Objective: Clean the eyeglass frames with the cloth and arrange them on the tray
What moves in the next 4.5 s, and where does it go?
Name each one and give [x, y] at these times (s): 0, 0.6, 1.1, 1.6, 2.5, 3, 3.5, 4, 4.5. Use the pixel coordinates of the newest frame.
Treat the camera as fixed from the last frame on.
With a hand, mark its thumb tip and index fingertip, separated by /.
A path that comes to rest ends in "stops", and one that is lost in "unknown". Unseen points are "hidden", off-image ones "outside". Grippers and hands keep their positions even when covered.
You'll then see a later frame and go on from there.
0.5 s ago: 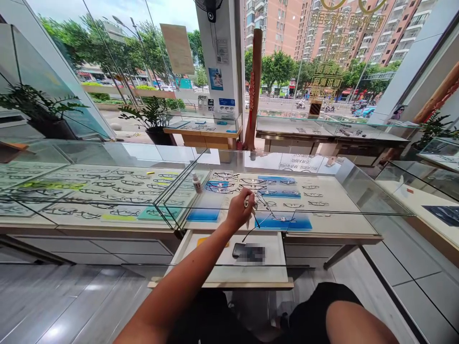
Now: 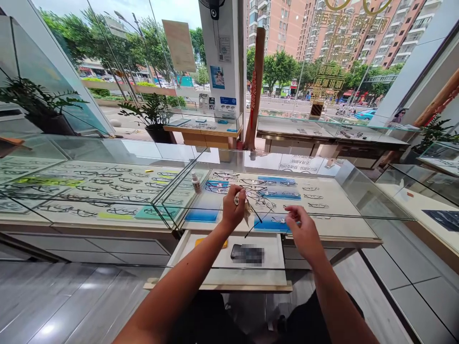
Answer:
thin dark-rimmed eyeglasses: [256, 204] [258, 191] [262, 194] [263, 193] stops
beige cleaning cloth: [245, 208] [238, 202] stops
right hand: [286, 219]/[284, 215] [280, 193]/[275, 190] [284, 199]/[283, 198] [285, 199]/[283, 198] [285, 198]/[284, 197] [285, 199]/[283, 198] [284, 199]/[282, 199] [285, 199]/[283, 197] [282, 195]/[281, 196]

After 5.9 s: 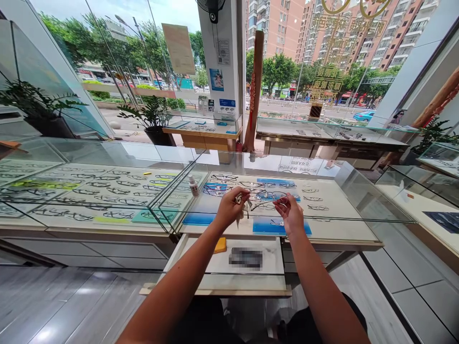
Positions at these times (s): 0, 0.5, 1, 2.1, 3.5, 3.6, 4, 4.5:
beige cleaning cloth: [240, 209] [240, 215] [241, 218] [239, 220] [243, 222] stops
left hand: [250, 196]/[248, 197] [249, 195]/[249, 196] [246, 192]/[243, 193] [251, 196]/[250, 197] [259, 220]/[259, 222] [260, 220]/[260, 222] [255, 205]/[257, 209] [258, 205]/[263, 203]
right hand: [287, 192]/[283, 199] [285, 193]/[280, 199] [278, 197]/[274, 201] [262, 209]/[262, 211] [278, 199]/[278, 199] [277, 200]/[276, 201] [277, 200]/[276, 201] [269, 203]/[269, 206]

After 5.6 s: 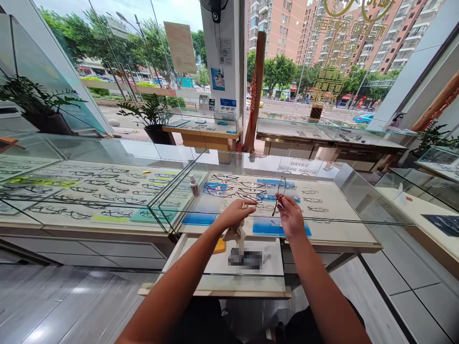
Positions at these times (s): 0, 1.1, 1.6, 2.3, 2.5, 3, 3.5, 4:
thin dark-rimmed eyeglasses: [280, 194] [266, 202] [264, 205] [256, 208] [258, 206] [256, 173] hidden hidden
beige cleaning cloth: [236, 232] [210, 217] [170, 197] stops
left hand: [256, 209]/[259, 206] [219, 185]/[218, 189] [176, 184]/[172, 175] [260, 217]/[259, 219] [261, 214]/[259, 216] [251, 174]/[249, 176] [253, 176]/[253, 177] [253, 176]/[254, 176]
right hand: [283, 198]/[282, 196] [268, 205]/[266, 207] [265, 208]/[264, 210] [259, 220]/[256, 218] [261, 223]/[257, 218] [300, 202]/[303, 196] stops

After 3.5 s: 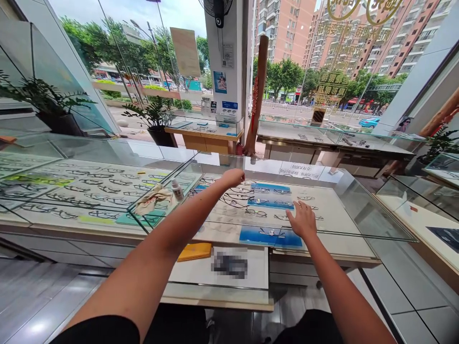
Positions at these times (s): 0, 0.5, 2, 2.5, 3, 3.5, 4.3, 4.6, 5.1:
black-framed eyeglasses: hidden hidden [224, 190] [225, 199] [230, 207] [232, 206] [230, 201] stops
left hand: [242, 181]/[244, 182] [243, 182]/[244, 181] [218, 192]/[219, 193] [222, 199]/[220, 203] [229, 207]/[227, 209] [230, 210]/[230, 210] [225, 205]/[224, 206] stops
right hand: [289, 210]/[294, 202] [289, 210]/[294, 203] [290, 211]/[295, 205] [239, 198]/[239, 204] [234, 208]/[234, 210] [234, 207]/[235, 209] [239, 203]/[239, 205] [243, 203]/[249, 194] [233, 210]/[233, 202]

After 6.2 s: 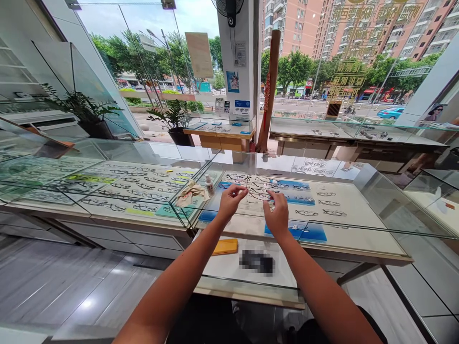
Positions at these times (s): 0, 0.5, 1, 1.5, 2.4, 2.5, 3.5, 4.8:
black-framed eyeglasses: [257, 192] [258, 196] [264, 193] [266, 193] stops
small spray bottle: [209, 185] [209, 185] [210, 185] [210, 184] [246, 198] [246, 198] [256, 203] [215, 186]
left hand: [248, 190]/[247, 191] [258, 201]/[256, 201] [232, 185]/[232, 181] [218, 188]/[212, 184] [245, 188]/[251, 198] [247, 189]/[252, 198] [263, 202]/[261, 205] [205, 185]/[200, 177]
right hand: [266, 200]/[266, 192] [255, 205]/[254, 198] [261, 202]/[258, 197] [265, 200]/[261, 197] [263, 201]/[257, 203] [262, 201]/[256, 204] [269, 195]/[262, 197] [267, 198]/[260, 199]

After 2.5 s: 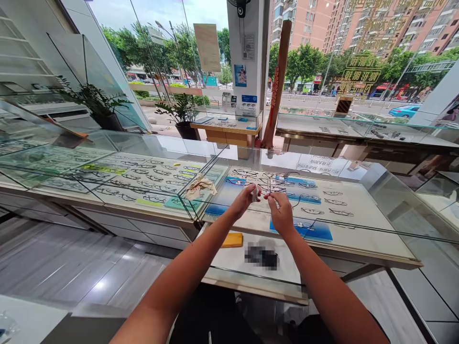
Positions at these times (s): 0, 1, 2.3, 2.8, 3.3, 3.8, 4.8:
black-framed eyeglasses: [279, 192] [278, 193] [276, 192] [275, 192] [279, 193] [277, 196] [267, 205]
beige cleaning cloth: [200, 187] [200, 187] [197, 182] [195, 168] [262, 191] [259, 196] [259, 190]
small spray bottle: [255, 193] [265, 198] [224, 179] stops
left hand: [255, 184]/[259, 193] [270, 198]/[268, 201] [212, 178]/[208, 170] [197, 176]/[193, 170] [260, 191]/[263, 190] [259, 193]/[258, 197] [260, 191]/[262, 190]
right hand: [270, 197]/[263, 199] [278, 191]/[270, 193] [275, 194]/[268, 195] [274, 196]/[266, 197] [271, 197]/[266, 198] [270, 198]/[264, 199] [264, 201]/[262, 209]

